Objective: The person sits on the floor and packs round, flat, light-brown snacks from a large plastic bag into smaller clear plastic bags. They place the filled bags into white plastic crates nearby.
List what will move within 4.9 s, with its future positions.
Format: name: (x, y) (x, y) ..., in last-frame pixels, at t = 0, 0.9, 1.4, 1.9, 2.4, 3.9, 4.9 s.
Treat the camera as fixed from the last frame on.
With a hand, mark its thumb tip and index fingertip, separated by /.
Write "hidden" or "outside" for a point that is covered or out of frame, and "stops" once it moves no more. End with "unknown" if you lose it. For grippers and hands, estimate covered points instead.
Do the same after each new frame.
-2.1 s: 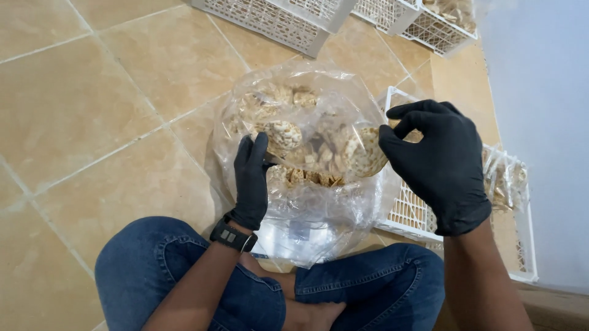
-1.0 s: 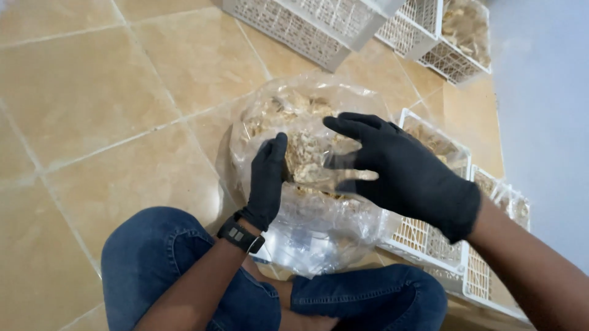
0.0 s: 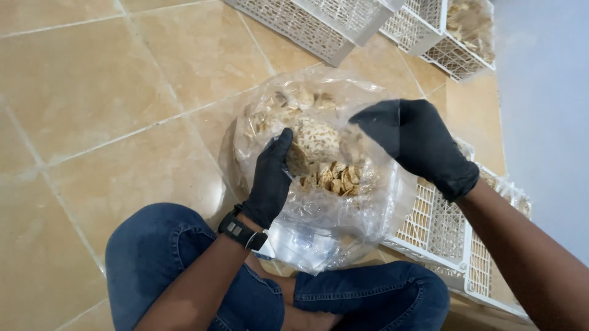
small clear plastic bag of snacks: (315, 145) (270, 146) (273, 159) (278, 157) (305, 164) (318, 163) (302, 168)
round light-brown snack: (318, 140) (273, 140) (272, 153) (278, 151) hidden hidden hidden
round light-brown snack: hidden hidden hidden hidden (359, 177) (320, 160) (297, 164)
left hand: (285, 134)/(290, 138) (272, 119)/(283, 119) (242, 154)/(250, 149) (268, 137)/(277, 127) (287, 133)/(290, 121) (288, 148)/(293, 170) (273, 143)/(278, 133)
right hand: (356, 114)/(361, 109) (316, 154)/(323, 149) (310, 165)/(313, 156) (310, 161)/(315, 163) (363, 188)/(375, 191) (373, 161)/(365, 167) (321, 150)/(328, 152)

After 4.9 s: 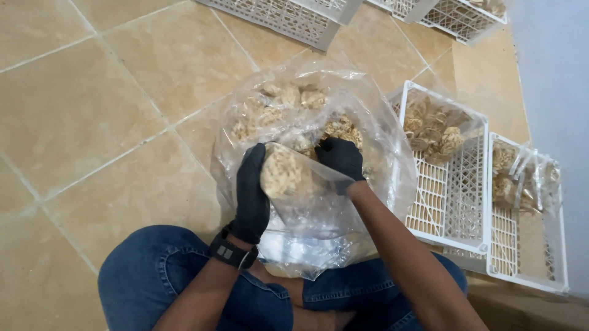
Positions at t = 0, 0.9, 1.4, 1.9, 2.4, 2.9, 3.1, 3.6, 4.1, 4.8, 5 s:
small clear plastic bag of snacks: (287, 175) (298, 173) (301, 175) (302, 179) (297, 177) (292, 172) (295, 167) (302, 175) (299, 173) (297, 162) (286, 170)
round light-brown snack: (282, 171) (286, 170) (294, 173) hidden hidden hidden hidden hidden hidden hidden hidden
round light-brown snack: hidden (378, 154) (332, 192) (304, 185) (295, 175) (293, 164) (313, 177) (307, 182) (298, 168) hidden hidden
left hand: (252, 153)/(259, 141) (252, 155)/(258, 149) (270, 165)/(280, 157) (270, 161)/(282, 163) (267, 160)/(276, 168) (263, 155)/(270, 151) (260, 152)/(266, 153) (265, 149)/(272, 150) (257, 150)/(265, 149) (269, 152)/(276, 149) (284, 179)/(258, 149)
right hand: (313, 148)/(321, 149) (387, 154)/(399, 149) (355, 190)/(352, 190) (329, 203)/(331, 196) (303, 214)/(316, 193) (302, 198)/(310, 188) (323, 196)/(329, 196) (330, 187)/(338, 189) (334, 175)/(332, 175) (345, 132)/(330, 119) (405, 146)/(390, 129)

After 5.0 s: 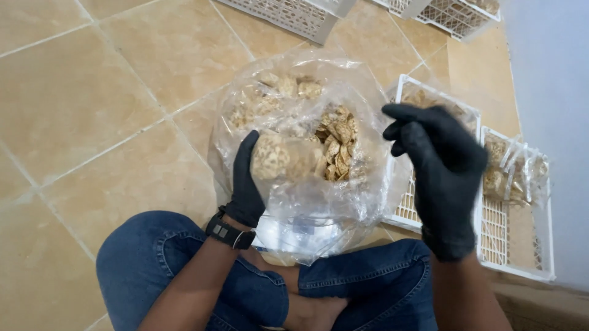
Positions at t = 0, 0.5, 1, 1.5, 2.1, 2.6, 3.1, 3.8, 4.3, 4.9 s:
round light-brown snack: hidden hidden hidden (386, 138) (293, 167) (294, 152) (274, 161) (272, 161) (283, 160) hidden
round light-brown snack: hidden hidden hidden hidden hidden hidden hidden hidden (394, 162) (296, 168)
left hand: (278, 167)/(252, 137) (287, 166)/(263, 135) (247, 146)/(251, 133) (245, 140)/(251, 129) (248, 143)/(262, 144) (248, 140)/(259, 132) (255, 141)/(267, 136) (239, 138)/(248, 129) (256, 152)/(254, 134) (259, 150)/(264, 136)
right hand: (392, 125)/(379, 110) (323, 149)/(320, 136) (310, 145)/(315, 140) (399, 142)/(411, 137) (313, 161)/(318, 163) (333, 149)/(329, 153) (322, 130)/(303, 124) (321, 137)/(316, 133) (408, 151)/(407, 150) (314, 163)/(308, 155)

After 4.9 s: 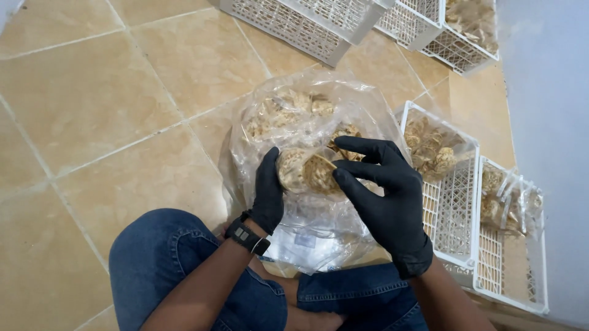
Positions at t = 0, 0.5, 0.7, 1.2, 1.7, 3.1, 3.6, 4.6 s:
small clear plastic bag of snacks: (302, 170) (307, 168) (307, 170) (299, 163) (295, 157) (323, 152) (323, 163) (328, 162)
round light-brown snack: (321, 174) (308, 167) (307, 169) (296, 160) (294, 154) (323, 144) (329, 166) hidden
left hand: (275, 158)/(280, 146) (276, 147)/(285, 147) (277, 149)/(288, 152) (279, 149)/(299, 145) (272, 144)/(296, 139) (301, 143)/(309, 135) (306, 154)/(313, 134) (302, 153)/(302, 138)
right hand: (338, 170)/(333, 162) (337, 163)/(341, 155) (338, 149)/(337, 147) (328, 137)/(323, 132) (316, 197)/(336, 109) (394, 155)/(387, 123) (351, 162)/(347, 151) (401, 176)/(405, 171)

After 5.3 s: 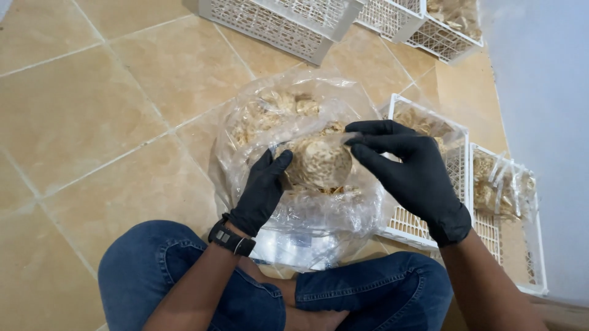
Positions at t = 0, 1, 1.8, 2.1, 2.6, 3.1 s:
small clear plastic bag of snacks: (318, 163) (321, 156) (472, 213) (467, 189) (423, 160) (422, 154)
round light-brown snack: (326, 163) (322, 149) (480, 213) (475, 189) (427, 158) (424, 152)
left hand: (288, 154)/(281, 144) (292, 159)/(308, 151) (435, 198)/(445, 198) (437, 182)/(438, 188) (400, 162)/(401, 170) (403, 162)/(398, 165)
right hand: (355, 148)/(350, 140) (385, 116)/(375, 105) (459, 219)/(479, 203) (463, 193)/(479, 179) (423, 158)/(432, 149) (431, 156)/(435, 152)

